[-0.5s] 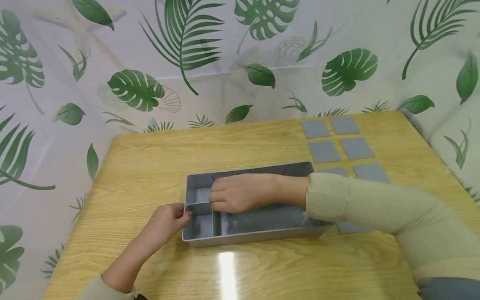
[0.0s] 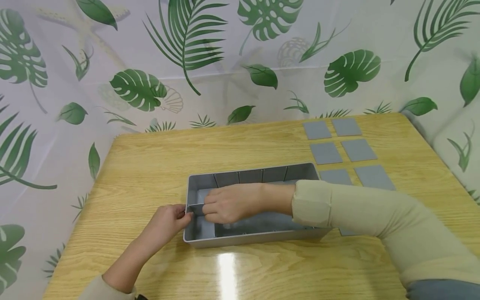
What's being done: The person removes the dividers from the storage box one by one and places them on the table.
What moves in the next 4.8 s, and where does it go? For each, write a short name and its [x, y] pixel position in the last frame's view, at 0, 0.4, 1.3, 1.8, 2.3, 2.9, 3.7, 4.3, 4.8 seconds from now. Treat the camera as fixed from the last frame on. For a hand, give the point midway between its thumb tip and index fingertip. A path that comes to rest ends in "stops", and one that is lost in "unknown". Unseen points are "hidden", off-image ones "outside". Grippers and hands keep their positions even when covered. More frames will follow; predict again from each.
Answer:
left hand: [200, 213] [200, 213] [201, 213] [202, 213] [200, 213] [200, 213] [202, 197] [205, 201] [205, 201]

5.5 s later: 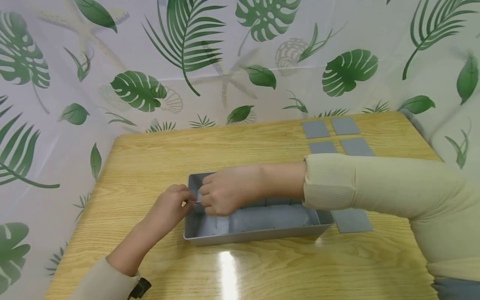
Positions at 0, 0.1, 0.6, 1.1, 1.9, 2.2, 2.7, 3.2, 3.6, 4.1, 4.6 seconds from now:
small gray square divider: [215, 218] [218, 217] [245, 208] [276, 197] [331, 185] [349, 186] [375, 194] [389, 200] [387, 202] [389, 210] [390, 212]
right hand: [225, 198] [228, 199] [253, 190] [285, 183] [345, 177] [366, 179] [390, 191] [401, 196] [398, 199] [394, 216] [392, 222]

